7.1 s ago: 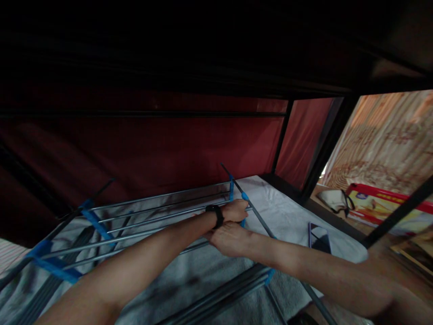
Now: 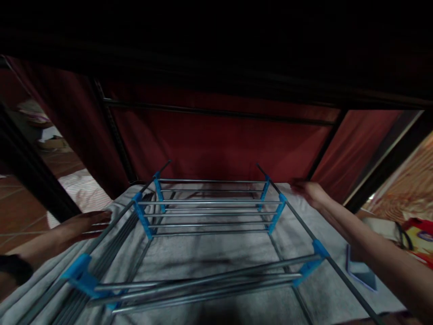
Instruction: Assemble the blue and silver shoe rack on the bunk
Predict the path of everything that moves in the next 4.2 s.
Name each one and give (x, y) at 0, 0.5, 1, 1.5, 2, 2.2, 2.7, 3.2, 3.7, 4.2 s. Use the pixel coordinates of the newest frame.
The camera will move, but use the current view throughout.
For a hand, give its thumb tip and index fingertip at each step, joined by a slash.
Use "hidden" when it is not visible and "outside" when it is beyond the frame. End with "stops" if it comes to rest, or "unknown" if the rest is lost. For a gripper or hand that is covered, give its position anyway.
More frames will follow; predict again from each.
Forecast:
blue and silver shoe rack: (208, 237) (211, 242) (214, 247) stops
silver metal rod: (210, 279) (210, 279) (210, 279) (223, 276) (219, 269) (220, 269) (218, 271) (215, 272) (215, 271) (214, 269)

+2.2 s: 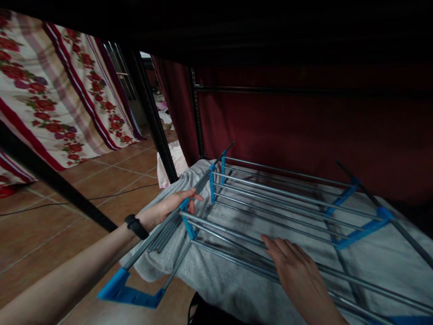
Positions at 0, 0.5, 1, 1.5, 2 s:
right hand: (279, 254)/(262, 239) (241, 244)/(224, 225) (194, 217)/(190, 210) (192, 214)/(191, 215) (191, 214)/(191, 216)

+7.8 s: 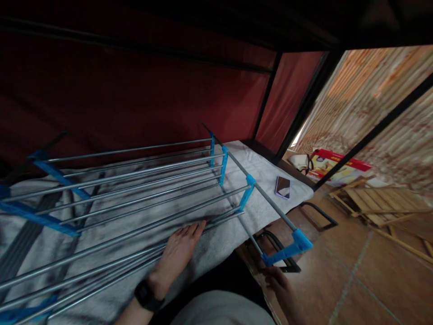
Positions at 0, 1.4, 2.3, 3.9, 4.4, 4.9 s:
blue and silver shoe rack: hidden (146, 214) hidden (149, 217) (161, 216) (161, 222)
silver metal rod: (139, 255) (131, 246) (133, 247) (142, 238) (135, 262) (135, 262)
silver metal rod: (135, 268) (136, 264) (159, 255) (147, 257) (170, 253) (173, 268)
left hand: (187, 238)/(205, 223) (195, 226)/(205, 215) (223, 220)/(228, 207) (239, 217)/(246, 208) (147, 282)/(147, 281) (109, 288)/(110, 294)

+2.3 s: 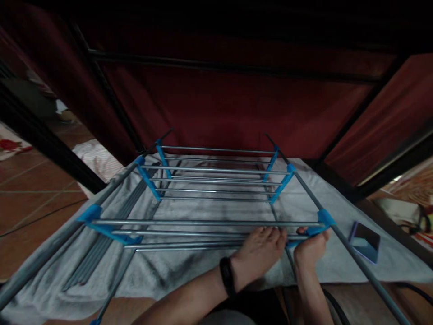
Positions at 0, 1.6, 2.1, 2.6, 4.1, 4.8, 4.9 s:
blue and silver shoe rack: hidden (207, 209) (214, 212) (214, 217) (216, 215) (219, 212) (220, 213)
silver metal rod: (203, 235) (212, 231) (202, 248) (202, 248) (200, 250) (196, 250) (196, 251)
silver metal rod: (210, 248) (203, 246) (214, 250) (214, 265) hidden hidden hidden
left hand: (278, 248)/(286, 234) (299, 254)/(310, 247) (194, 265)/(193, 264) (170, 253)/(170, 257) (138, 256)/(140, 243) (143, 254)/(146, 251) (143, 253)/(146, 250)

